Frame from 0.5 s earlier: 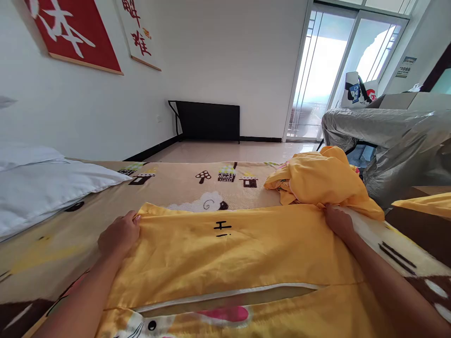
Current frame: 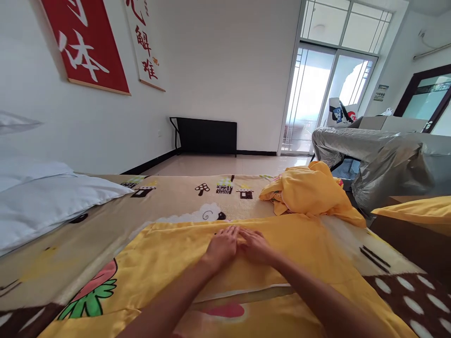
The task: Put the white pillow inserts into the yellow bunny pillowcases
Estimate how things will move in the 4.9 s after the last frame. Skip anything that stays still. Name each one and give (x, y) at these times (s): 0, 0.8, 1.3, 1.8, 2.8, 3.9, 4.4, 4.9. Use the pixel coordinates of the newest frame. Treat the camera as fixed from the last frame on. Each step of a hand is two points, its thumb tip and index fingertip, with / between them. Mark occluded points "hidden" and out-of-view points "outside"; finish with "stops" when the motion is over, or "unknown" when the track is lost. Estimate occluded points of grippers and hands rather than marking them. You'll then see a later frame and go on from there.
yellow bunny pillowcase: (233, 280) (228, 293) (236, 287) (233, 281) (230, 301) (218, 303) (223, 311) (232, 320)
left hand: (233, 241)/(238, 226) (214, 244)/(218, 230) (209, 235)/(206, 225) (167, 236)/(161, 228) (222, 258)/(227, 243) (136, 304)/(147, 277) unknown
right hand: (245, 242)/(238, 232) (251, 240)/(247, 231) (263, 232)/(261, 223) (309, 222)/(310, 217) (227, 248)/(224, 242) (316, 259)/(310, 247) outside/(308, 315) outside

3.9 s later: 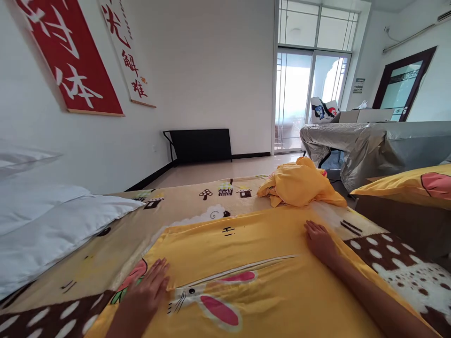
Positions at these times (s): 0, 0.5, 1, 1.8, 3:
yellow bunny pillowcase: (233, 277) (237, 279) (245, 280) (238, 263) (256, 259)
right hand: (304, 235)/(300, 228) (310, 301)/(299, 273) outside/(243, 324) (243, 288)/(230, 284) (246, 304)/(241, 291)

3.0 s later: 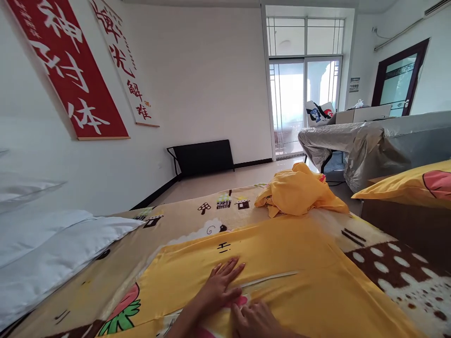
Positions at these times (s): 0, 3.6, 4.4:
yellow bunny pillowcase: (247, 280) (222, 292) (222, 292)
white pillow insert with dark corner: hidden (21, 162) (251, 275)
right hand: (241, 331)/(236, 316) (243, 197)/(253, 166) (305, 189)/(295, 165)

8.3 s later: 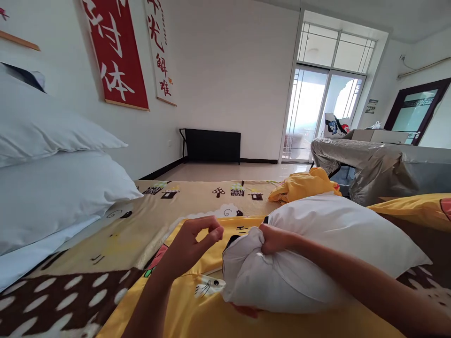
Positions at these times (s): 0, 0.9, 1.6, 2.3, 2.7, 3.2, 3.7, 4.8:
white pillow insert with dark corner: (324, 249) (322, 244) (330, 244) (317, 233) (318, 222) (315, 214) (322, 225) (327, 231)
left hand: (222, 229)/(217, 245) (266, 277)/(259, 287) (260, 247)/(256, 257) (246, 226)/(238, 237) (231, 219)/(224, 228) (226, 220)/(222, 213) (226, 217)/(224, 225) (256, 231)/(245, 240)
right hand: (267, 247)/(264, 246) (258, 231)/(260, 233) (259, 239)/(257, 242) (266, 253)/(253, 231) (239, 221)/(237, 220) (230, 225)/(229, 227) (240, 215)/(240, 221) (280, 188)/(283, 196)

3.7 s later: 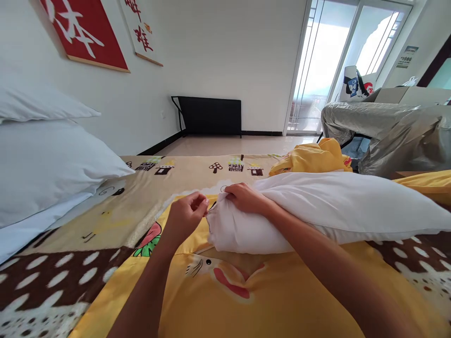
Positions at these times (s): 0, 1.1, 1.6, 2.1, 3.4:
white pillow insert with dark corner: (328, 208) (338, 226) (335, 228) (332, 227) (323, 217)
left hand: (209, 201)/(207, 209) (244, 218)/(232, 227) (242, 217)/(239, 219) (239, 232)/(233, 232) (226, 204)/(223, 213)
right hand: (229, 196)/(229, 203) (276, 166)/(280, 177) (249, 189)/(260, 203) (226, 206)/(227, 215) (242, 241)/(230, 196)

